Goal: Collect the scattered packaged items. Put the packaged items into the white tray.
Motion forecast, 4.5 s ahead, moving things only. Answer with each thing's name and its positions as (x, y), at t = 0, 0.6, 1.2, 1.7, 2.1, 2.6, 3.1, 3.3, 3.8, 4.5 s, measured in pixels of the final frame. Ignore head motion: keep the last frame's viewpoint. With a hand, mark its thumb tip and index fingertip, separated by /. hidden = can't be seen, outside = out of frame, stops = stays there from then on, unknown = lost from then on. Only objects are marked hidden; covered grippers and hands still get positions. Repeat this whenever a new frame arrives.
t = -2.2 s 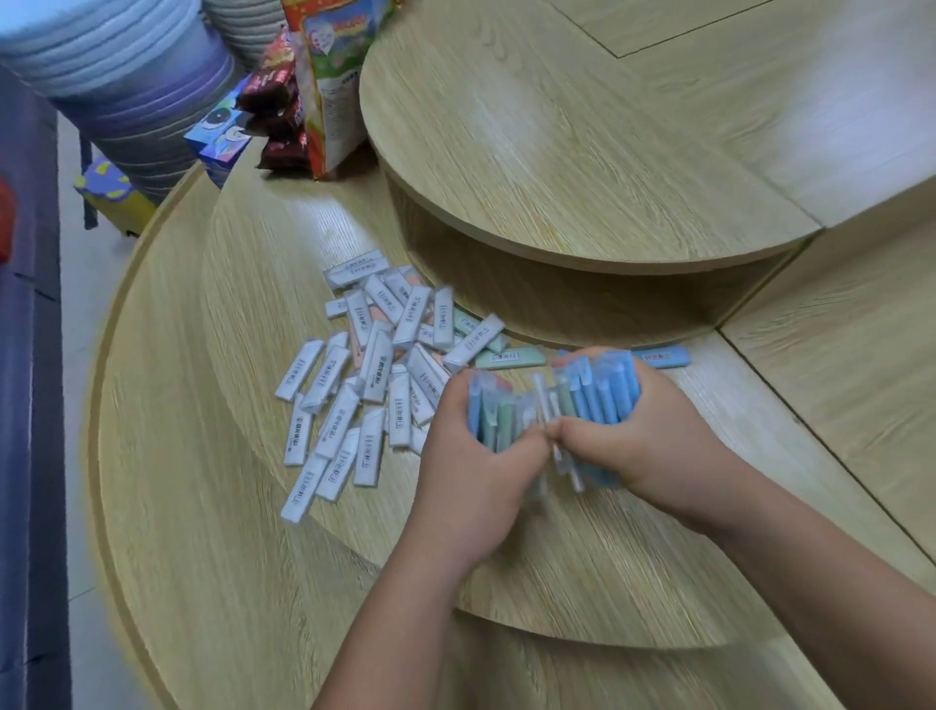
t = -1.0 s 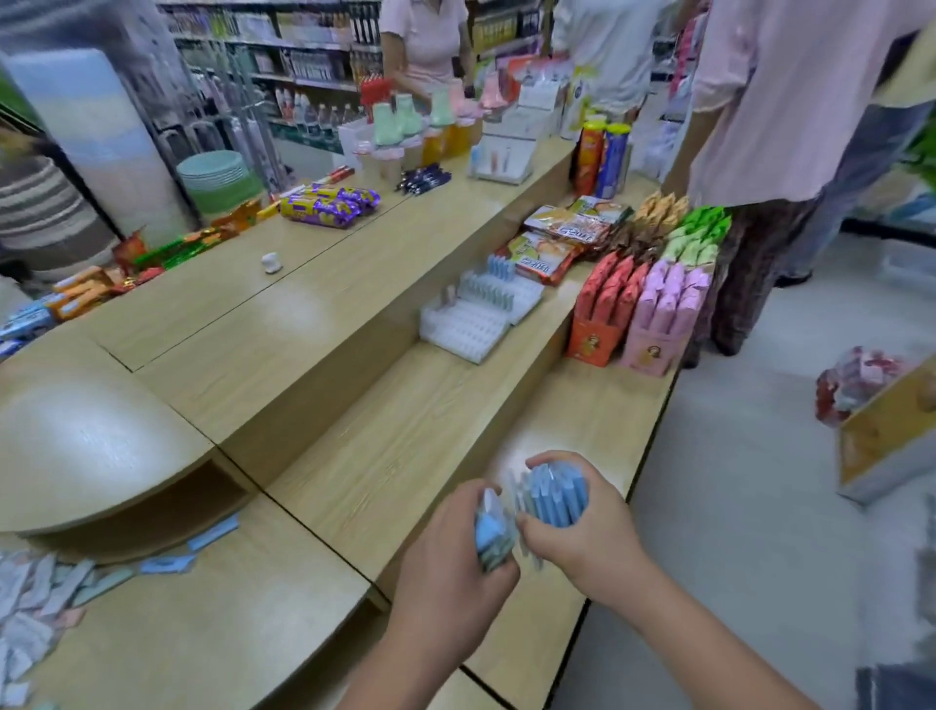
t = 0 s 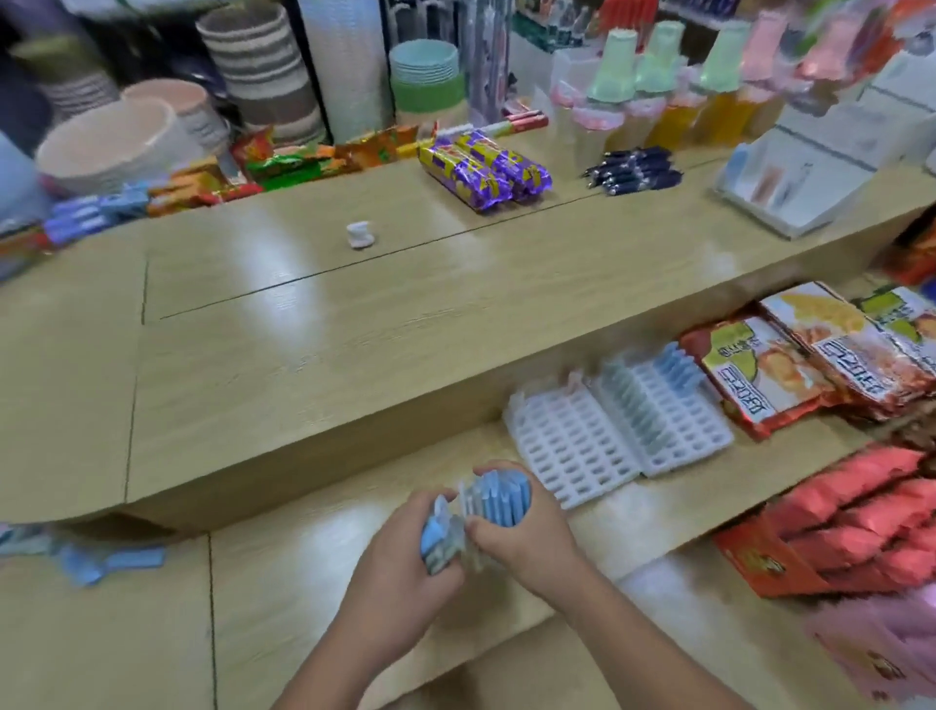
bunch of pastel packets: (474, 514) (434, 465) (446, 474) (436, 495) (427, 503) hidden hidden hidden hidden hidden
white packet: hidden hidden hidden (380, 479) (375, 481) (372, 481) (483, 443) (533, 423) (525, 422) (517, 429)
white packet: hidden hidden hidden hidden (443, 486) (428, 481) (571, 424) (602, 409) (564, 398) (531, 416)
left hand: (464, 566)/(467, 507) (437, 498)/(424, 469) (449, 478)/(408, 455) (371, 520)/(363, 485) (381, 489)/(364, 473) (369, 484)/(371, 476) (488, 436)/(489, 415) (525, 413)/(531, 391) (512, 423)/(508, 413) (510, 441)/(511, 424)
right hand: (470, 529)/(476, 480) (440, 462)/(448, 438) (461, 470)/(467, 424) (499, 486)/(478, 435) (468, 477)/(457, 452) (422, 484)/(421, 477) (568, 417)/(558, 390) (600, 401)/(589, 377) (570, 384)/(569, 384) (540, 415)/(540, 413)

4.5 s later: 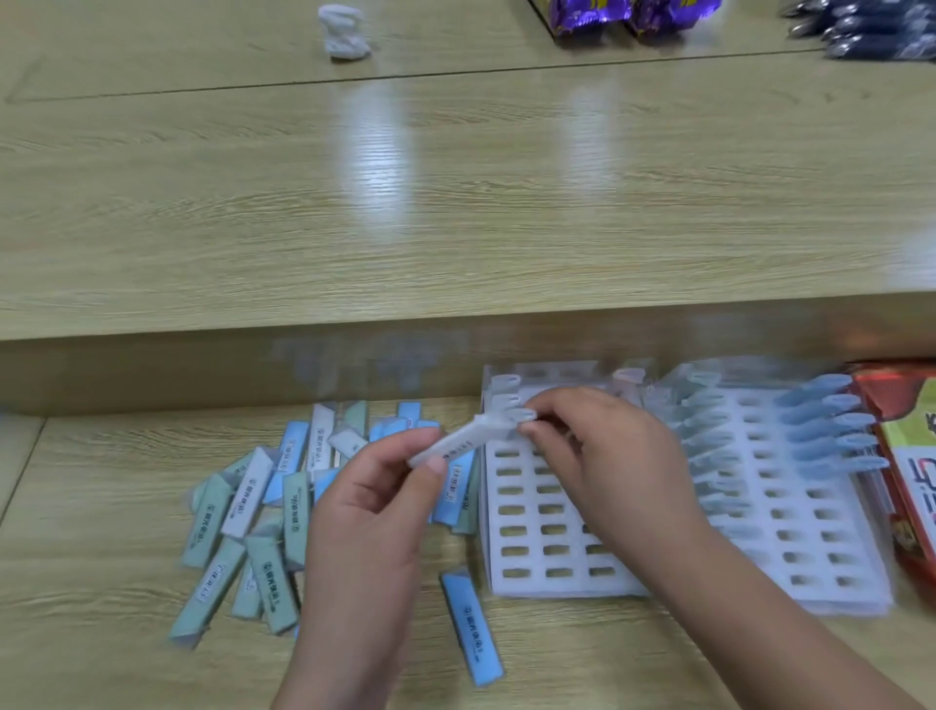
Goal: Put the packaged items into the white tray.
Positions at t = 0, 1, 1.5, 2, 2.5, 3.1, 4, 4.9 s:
white packet: (456, 442) (509, 444) stops
white packet: (351, 444) (351, 444) (341, 457) (360, 434) (544, 439) (509, 460) stops
white packet: (320, 436) (320, 436) (320, 436) (320, 420) (341, 413) (494, 467) (512, 480) (512, 480)
blue packet: hidden hidden hidden hidden (392, 454) (392, 454) (392, 454) (341, 432)
blue packet: hidden hidden hidden hidden (421, 454) (421, 454) (421, 454) (368, 452)
left hand: (441, 456)/(445, 429) (485, 489)/(480, 442) (308, 498)/(288, 466) (325, 424)/(302, 416) (352, 431)/(346, 429) (495, 480)/(495, 478) (350, 490)/(344, 477) (339, 453)/(335, 457)
right hand: (525, 424)/(527, 420) (507, 458)/(514, 442) (342, 472)/(376, 437) (353, 430)/(370, 423) (533, 464)/(534, 447) (525, 480)/(514, 460) (486, 508)/(501, 503) (380, 406)/(401, 432)

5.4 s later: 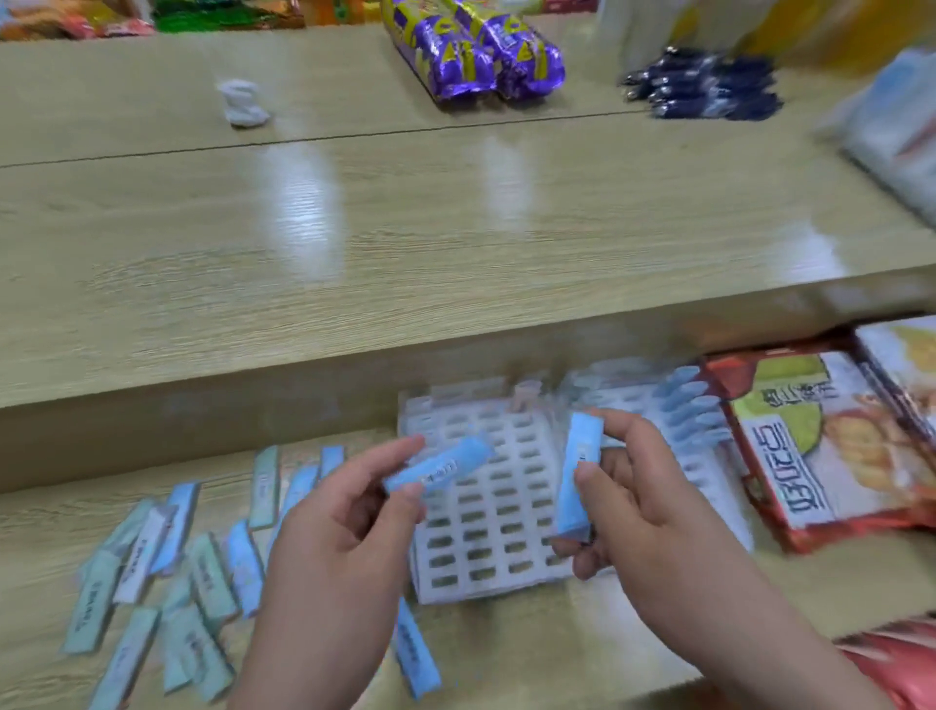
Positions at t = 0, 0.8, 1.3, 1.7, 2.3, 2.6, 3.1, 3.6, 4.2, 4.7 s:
blue packet: (439, 466) (677, 466) (728, 442) (731, 459) (733, 469) (715, 469) stops
blue packet: (579, 473) (786, 453) (777, 438) (751, 440) (722, 448) (710, 453) stops
blue packet: (323, 612) (323, 612) (323, 612) (323, 612) (323, 612) (323, 612) (323, 612) (340, 577) (596, 515) (748, 506)
blue packet: (415, 647) (415, 647) (415, 647) (415, 647) (415, 647) (415, 647) (415, 647) (385, 627) (736, 531) (762, 486)
left hand: (416, 481)/(431, 449) (680, 464)/(702, 456) (726, 458)/(770, 428) (720, 474)/(758, 450) (714, 484)/(741, 463) (709, 485)/(712, 476) (596, 570)/(604, 547) (348, 613)/(333, 594) (617, 561)/(611, 513) (757, 517)/(760, 496)
right hand: (577, 454)/(569, 421) (785, 454)/(773, 456) (788, 451)/(811, 426) (762, 447)/(740, 407) (760, 446)/(735, 425) (780, 466)/(733, 448) (611, 517)/(572, 495) (385, 662)/(387, 630) (743, 556)/(737, 537) (770, 500)/(761, 483)

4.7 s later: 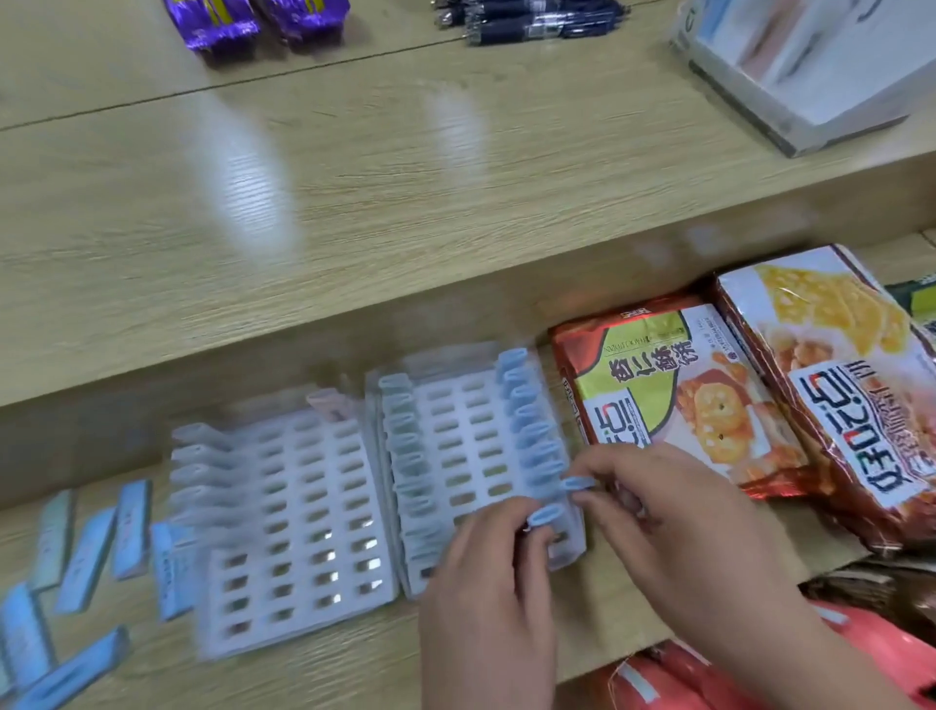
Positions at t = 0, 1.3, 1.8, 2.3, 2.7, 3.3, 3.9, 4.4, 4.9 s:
blue packet: (575, 485) hidden hidden hidden hidden (554, 493) stops
blue packet: (73, 673) (73, 673) (99, 627) outside outside (147, 546) (506, 505) (518, 529) (533, 547)
blue packet: (185, 557) (185, 557) (174, 529) (53, 597) (76, 553) (245, 512) (621, 493) (586, 547) (574, 541)
left hand: (552, 529)/(555, 503) (196, 702)/(200, 669) (84, 670)/(90, 639) outside outside (125, 526)/(126, 513) (501, 516)/(507, 483) (519, 535)/(522, 518) (519, 553)/(517, 534)
right hand: (576, 503)/(569, 483) (270, 663)/(250, 636) (139, 680)/(185, 574) (31, 602)/(63, 541) (107, 574)/(104, 554) (226, 516)/(257, 497) (608, 521)/(619, 498) (585, 564)/(573, 540) (582, 548)/(568, 539)

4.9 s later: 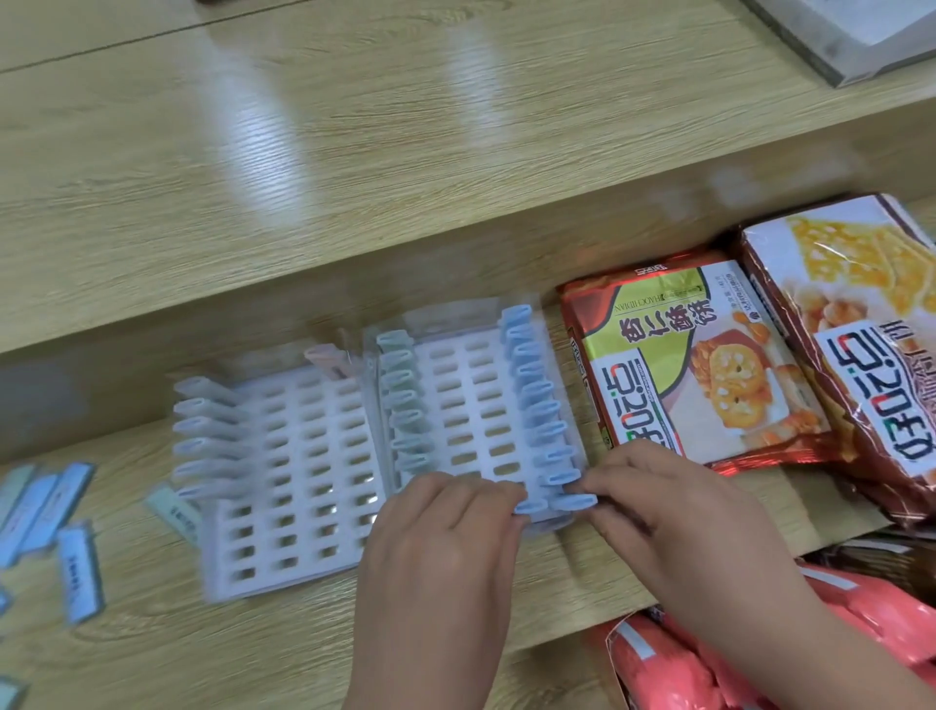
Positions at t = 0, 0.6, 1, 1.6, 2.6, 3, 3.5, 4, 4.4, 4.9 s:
blue packet: outside outside outside outside (447, 451) (486, 441) (518, 465) (517, 460) (501, 465) hidden
blue packet: (79, 574) (79, 574) (79, 574) (57, 535) (512, 451) (520, 470) (521, 492) stops
left hand: (515, 511)/(516, 493) (329, 543)/(345, 526) outside outside (449, 458)/(471, 443) (489, 453)/(495, 436) (496, 478)/(504, 452) (499, 473)/(510, 458) (466, 474)/(477, 444) outside/(17, 581)
right hand: (581, 509)/(568, 500) (444, 540)/(441, 505) outside/(13, 597) outside/(19, 553) (510, 458)/(499, 445) (523, 476)/(509, 465) (527, 509)/(526, 506) (522, 493)/(525, 499) (513, 476)/(520, 485) (88, 573)/(82, 556)

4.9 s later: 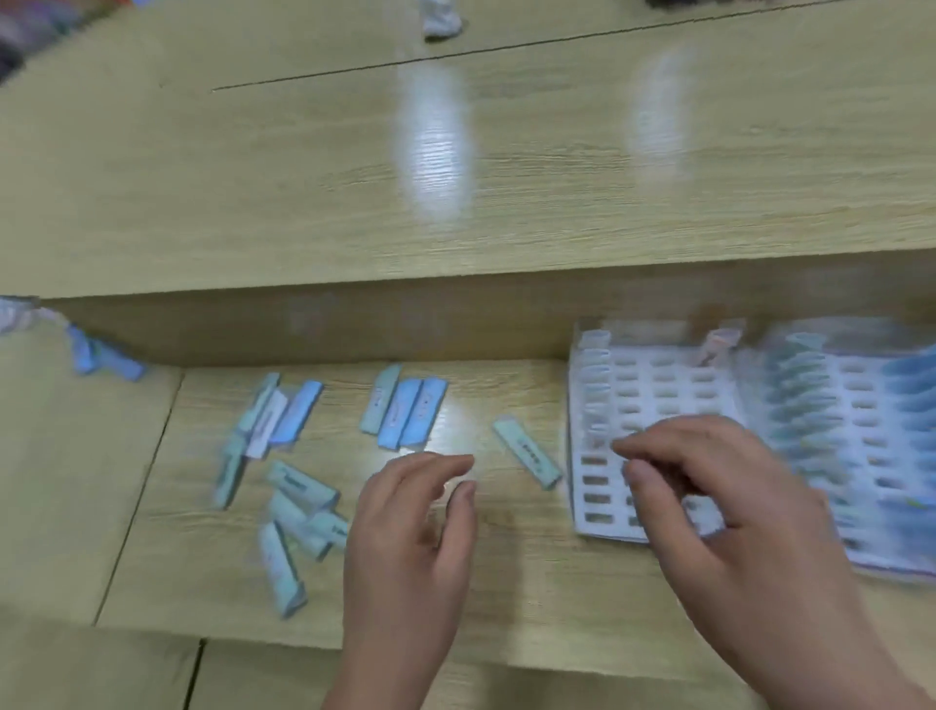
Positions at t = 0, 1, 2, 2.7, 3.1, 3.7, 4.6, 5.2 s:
blue packet: (399, 413) (403, 404) (904, 357) outside (921, 450) hidden hidden hidden
blue packet: (424, 411) (435, 387) outside outside outside hidden hidden hidden
green packet: (230, 470) (230, 470) (230, 470) (230, 470) (230, 470) (230, 470) (224, 451) (449, 379)
green packet: (380, 398) (380, 398) (380, 398) (380, 398) (380, 398) (380, 398) (358, 402) (621, 346)
left hand: (468, 486)/(478, 461) (391, 421)/(384, 403) (916, 367)/outside outside (918, 452)/(914, 452) (648, 422)/(662, 392) (220, 458)/(223, 445) (459, 369)/(459, 353)
right hand: (638, 473)/(611, 457) (433, 401)/(434, 390) outside outside outside (773, 448)/(716, 422) (361, 421)/(361, 399) (611, 313)/(592, 316)

